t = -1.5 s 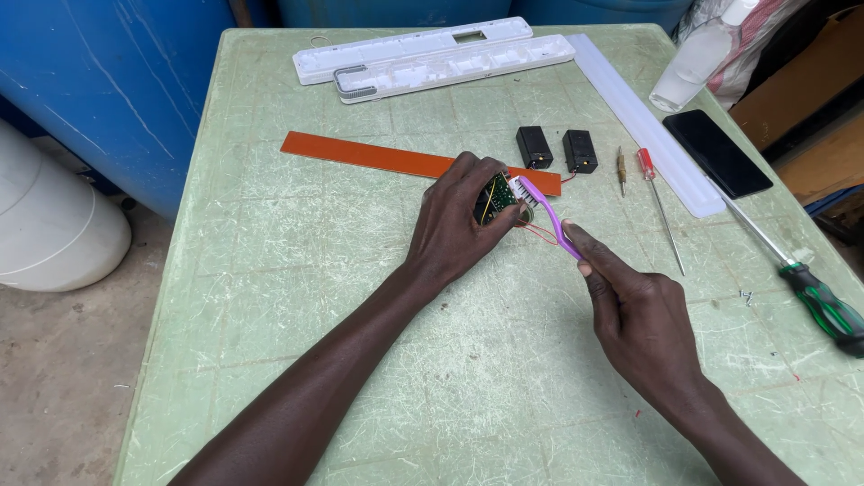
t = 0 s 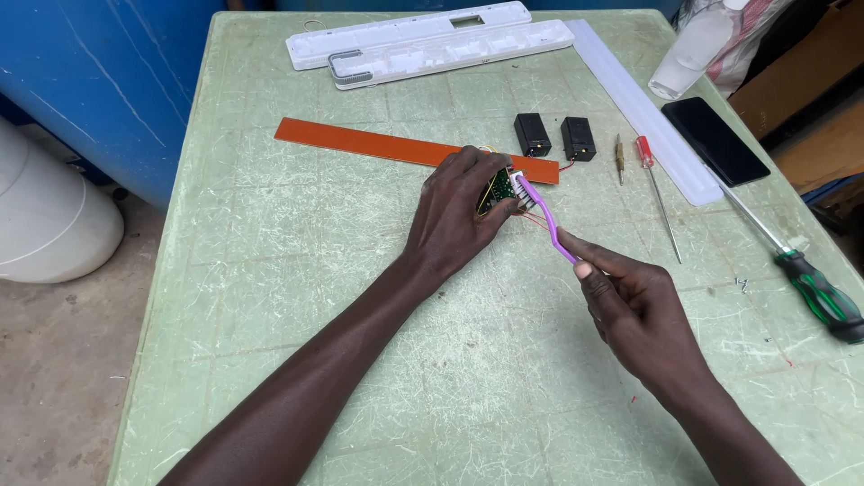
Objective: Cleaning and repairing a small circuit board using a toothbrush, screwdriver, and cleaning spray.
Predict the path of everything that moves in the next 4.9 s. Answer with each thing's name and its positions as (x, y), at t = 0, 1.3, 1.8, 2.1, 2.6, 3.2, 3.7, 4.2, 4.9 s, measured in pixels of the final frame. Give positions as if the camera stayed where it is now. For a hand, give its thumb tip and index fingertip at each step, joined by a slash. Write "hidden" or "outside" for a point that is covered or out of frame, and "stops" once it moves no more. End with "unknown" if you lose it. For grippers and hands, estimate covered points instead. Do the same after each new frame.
purple toothbrush: (553, 234) (560, 230) (565, 231) (560, 229) (558, 233) (562, 228) (583, 228) (571, 236) (574, 230)
right hand: (578, 269)/(554, 229) (587, 263)/(569, 230) (591, 256)/(567, 231) (591, 260)/(557, 238) (582, 258)/(551, 247) (594, 256)/(556, 241) (601, 246)/(563, 249) (595, 259)/(553, 254) (594, 260)/(578, 240)

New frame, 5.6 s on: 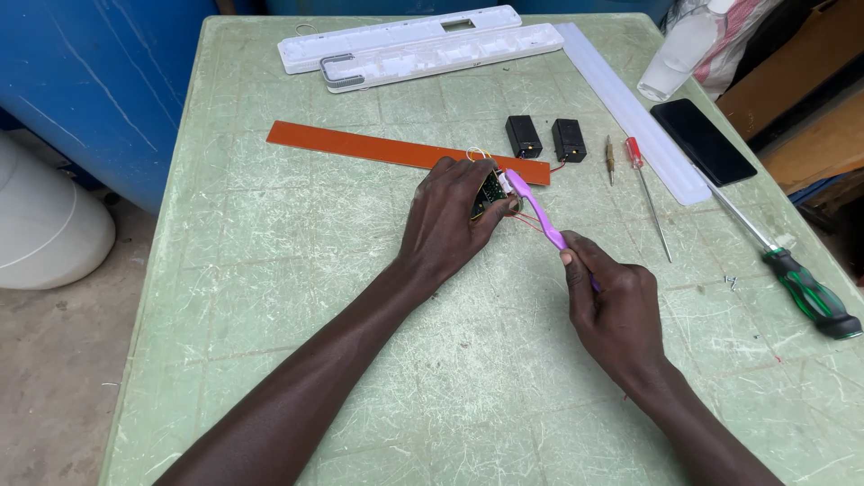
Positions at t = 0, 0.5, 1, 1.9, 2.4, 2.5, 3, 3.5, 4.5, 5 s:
purple toothbrush: (549, 229) (569, 222) (554, 234) (637, 225) (619, 200) stops
clear sanitizer bottle with white cap: (680, 51) (680, 51) (680, 51) (680, 51) (680, 51) (680, 51) (713, 10) (648, 231) (669, 234) (677, 241)
right hand: (572, 256)/(559, 237) (594, 255)/(567, 236) (575, 260)/(560, 242) (653, 249)/(651, 245) (705, 109)/(734, 71) (717, 49)/(771, 16) outside (648, 204)/(627, 163) (712, 204)/(705, 172) (719, 215)/(726, 173)

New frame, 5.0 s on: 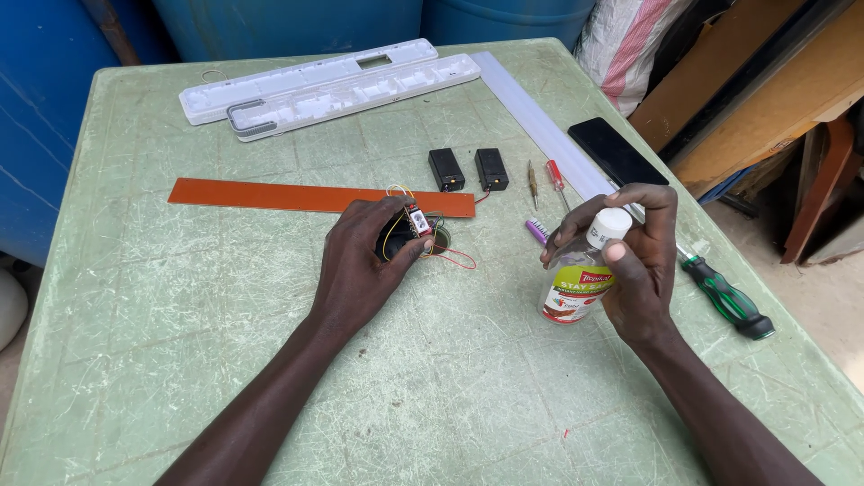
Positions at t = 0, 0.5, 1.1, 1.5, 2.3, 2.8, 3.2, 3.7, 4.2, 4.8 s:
clear sanitizer bottle with white cap: (582, 271) (574, 276) (560, 275) (550, 278) (476, 218) (470, 209) (468, 206) (465, 204) stops
right hand: (613, 244)/(616, 200) (576, 258)/(599, 198) (552, 253)/(571, 203) (551, 276)/(565, 201) (452, 257)/(422, 192) (456, 253)/(416, 190) (457, 251)/(409, 190) (453, 247)/(409, 190) (452, 252)/(409, 199) (456, 246)/(413, 191)

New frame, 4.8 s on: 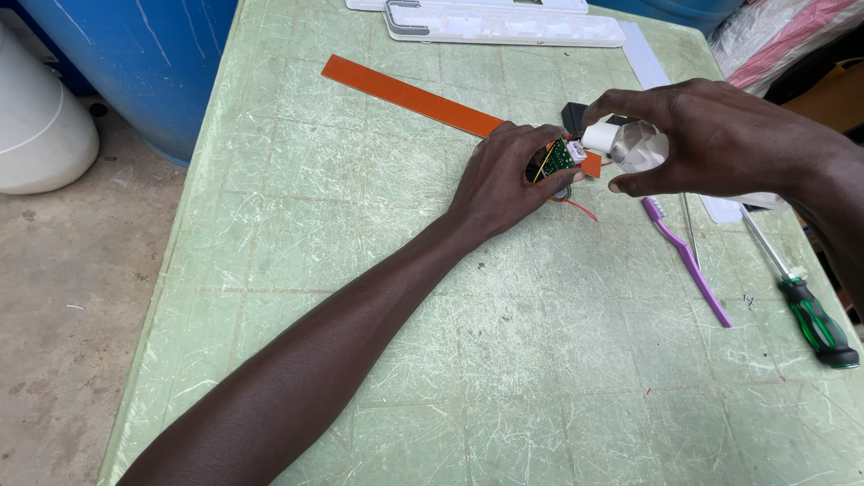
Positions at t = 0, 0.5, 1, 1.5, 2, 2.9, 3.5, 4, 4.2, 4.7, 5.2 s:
purple toothbrush: (686, 254) (686, 254) (686, 254) (686, 254) (686, 254) (686, 254) (685, 248) (627, 230) (610, 215) (597, 209) (612, 201)
clear sanitizer bottle with white cap: (640, 147) (638, 147) (644, 169) (671, 203) (815, 40) (734, 60) stops
right hand: (618, 190)/(587, 126) (612, 189)/(582, 126) (605, 195)/(593, 134) (657, 174)/(692, 104) (786, 2)/outside (806, 22)/outside (695, 252)/(682, 244) (643, 247)/(619, 230) (622, 224)/(603, 205) (609, 220)/(599, 209) (623, 213)/(608, 200)

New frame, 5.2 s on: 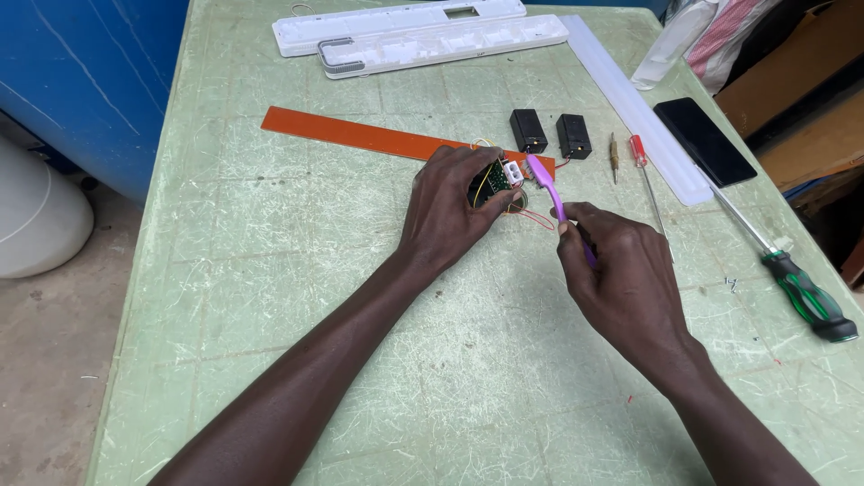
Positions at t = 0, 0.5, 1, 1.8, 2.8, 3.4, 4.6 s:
purple toothbrush: (560, 215) (552, 226) (552, 224) (552, 228) (582, 235) (550, 227) (544, 225)
right hand: (570, 228)/(556, 214) (556, 234)/(551, 226) (557, 234)/(551, 230) (560, 240)/(552, 233) (580, 256)/(591, 274) (553, 241)/(541, 212) (548, 237)/(542, 211)

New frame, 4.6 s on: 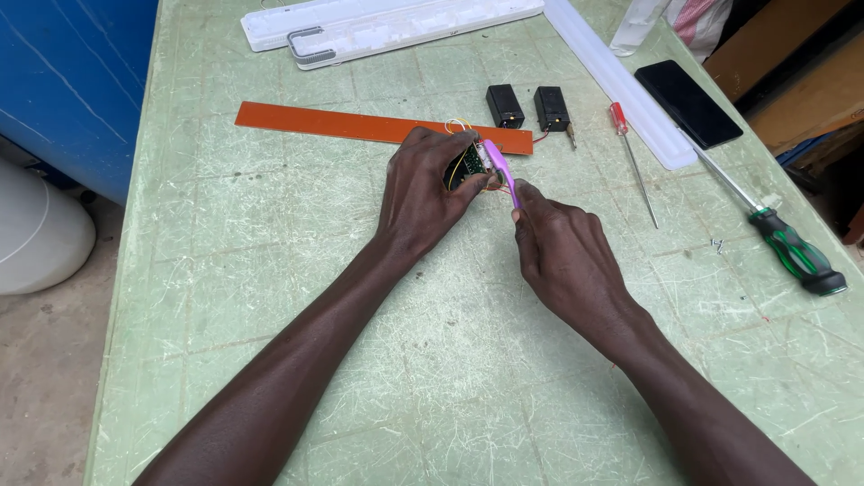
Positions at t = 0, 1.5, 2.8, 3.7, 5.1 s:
purple toothbrush: (513, 197) (519, 197) (530, 203) (516, 197) (510, 196)
right hand: (522, 210)/(516, 185) (530, 210)/(521, 187) (541, 214)/(519, 199) (526, 211)/(522, 193) (514, 210)/(510, 190)

